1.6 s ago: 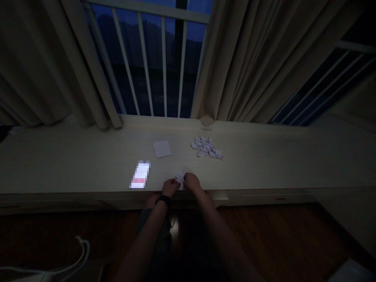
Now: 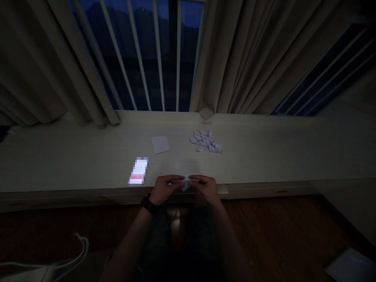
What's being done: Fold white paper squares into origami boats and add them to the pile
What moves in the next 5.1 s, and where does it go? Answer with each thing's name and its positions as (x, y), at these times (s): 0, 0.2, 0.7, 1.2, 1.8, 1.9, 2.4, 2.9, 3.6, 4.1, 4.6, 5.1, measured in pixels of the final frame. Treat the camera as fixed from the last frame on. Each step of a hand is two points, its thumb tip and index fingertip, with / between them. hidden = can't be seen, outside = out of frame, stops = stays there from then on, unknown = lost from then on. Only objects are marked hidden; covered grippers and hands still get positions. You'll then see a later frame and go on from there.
white folded origami paper: (186, 183) (186, 182) (186, 181) (187, 182) (187, 187) (186, 188) (185, 191) (186, 192) (188, 192) (190, 195) (184, 192) (188, 184)
left hand: (183, 184)/(183, 179) (183, 183)/(182, 178) (182, 181)/(183, 178) (183, 182)/(184, 181) (184, 184)/(186, 184) (184, 184)/(185, 184) (183, 184)/(183, 185) (185, 186)/(184, 186) (183, 184)/(180, 190) (187, 185)/(185, 190) (183, 181)/(179, 184) (182, 181)/(182, 181)
right hand: (190, 183)/(189, 178) (191, 182)/(189, 178) (191, 180)/(189, 178) (191, 179)/(190, 180) (189, 182)/(188, 183) (189, 183)/(188, 184) (189, 186)/(188, 187) (191, 188)/(192, 190) (193, 188)/(195, 191) (190, 189)/(189, 190) (192, 191)/(191, 193) (201, 177)/(194, 177)

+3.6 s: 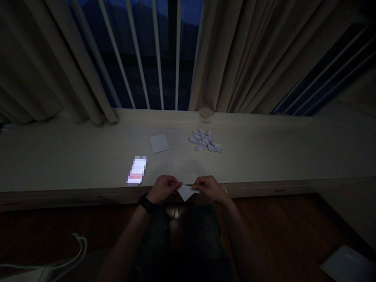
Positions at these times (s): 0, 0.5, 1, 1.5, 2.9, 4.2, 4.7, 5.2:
white folded origami paper: (187, 192) (189, 195) (183, 191) (187, 184) (187, 183) (186, 181) (185, 188) (187, 187)
left hand: (182, 183)/(179, 189) (186, 185)/(184, 189) (182, 180)/(178, 183) (182, 180)/(181, 181) (179, 186)/(178, 180) (178, 182)/(180, 183) (181, 184)/(185, 188) (187, 192)/(183, 190)
right hand: (192, 187)/(194, 191) (189, 188)/(188, 190) (191, 190)/(190, 193) (200, 177)/(193, 176) (194, 187)/(193, 177) (203, 180)/(201, 175) (191, 186)/(193, 183) (191, 185)/(196, 179)

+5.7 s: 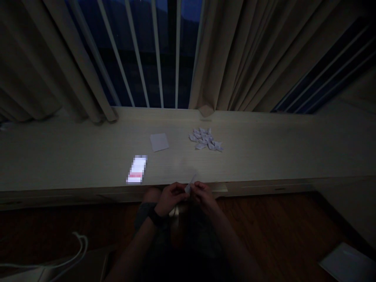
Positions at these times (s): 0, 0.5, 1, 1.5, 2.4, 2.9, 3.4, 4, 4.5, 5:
white folded origami paper: (190, 186) (191, 188) (189, 194) (187, 193) (187, 195) (187, 192) (188, 193) (189, 194) (191, 188) (189, 189)

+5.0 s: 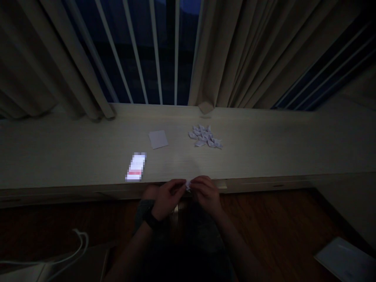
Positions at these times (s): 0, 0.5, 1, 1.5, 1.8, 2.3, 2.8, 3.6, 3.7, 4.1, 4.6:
white folded origami paper: (188, 186) (188, 189) (188, 192) (188, 191) (189, 191) (191, 191) (186, 192) stops
left hand: (185, 186)/(187, 183) (185, 189)/(190, 185) (184, 193)/(187, 192) (184, 193)/(186, 192) (187, 190)/(191, 185) (188, 192)/(194, 187) (184, 185)/(183, 187) (186, 187)/(185, 188) (186, 187)/(185, 188) (187, 193)/(183, 194) (186, 192)/(182, 194)
right hand: (194, 188)/(189, 187) (194, 193)/(188, 192) (196, 196)/(188, 196) (193, 197)/(184, 196) (193, 193)/(189, 193) (194, 190)/(192, 192) (192, 190)/(190, 186) (189, 190)/(189, 192) (189, 189)/(190, 194) (189, 188)/(189, 189) (188, 195)/(187, 191)

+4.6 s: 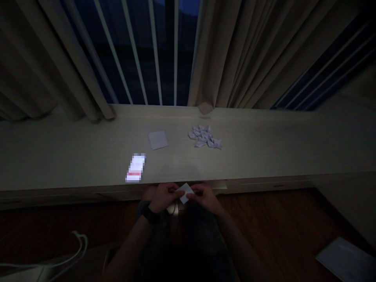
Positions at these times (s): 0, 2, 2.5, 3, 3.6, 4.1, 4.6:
white folded origami paper: (185, 193) (184, 185) (184, 185) (183, 184) (188, 190) (187, 187) (188, 191)
left hand: (186, 193)/(182, 195) (182, 182)/(183, 189) (181, 181)/(184, 190) (182, 190)/(182, 181) (182, 195)/(186, 191) (180, 193)/(182, 189) (183, 195)/(184, 194)
right hand: (188, 196)/(187, 192) (190, 186)/(190, 184) (186, 193)/(186, 183) (188, 193)/(184, 185) (194, 194)/(191, 191) (193, 192)/(193, 189) (195, 194)/(195, 191)

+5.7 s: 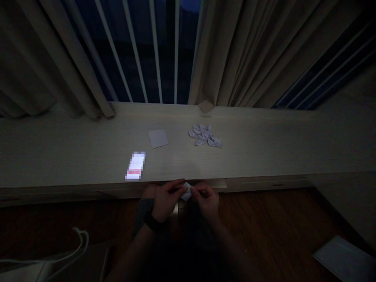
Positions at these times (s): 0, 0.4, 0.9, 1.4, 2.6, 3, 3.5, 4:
white folded origami paper: (186, 191) (187, 190) (185, 191) (184, 191) (184, 186) (186, 188) (186, 185) (186, 183)
right hand: (193, 189)/(194, 191) (193, 189)/(195, 192) (192, 188)/(195, 192) (191, 187)/(195, 186) (187, 188)/(189, 186) (192, 187)/(189, 186) (193, 185)/(191, 186) (189, 187)/(188, 181)

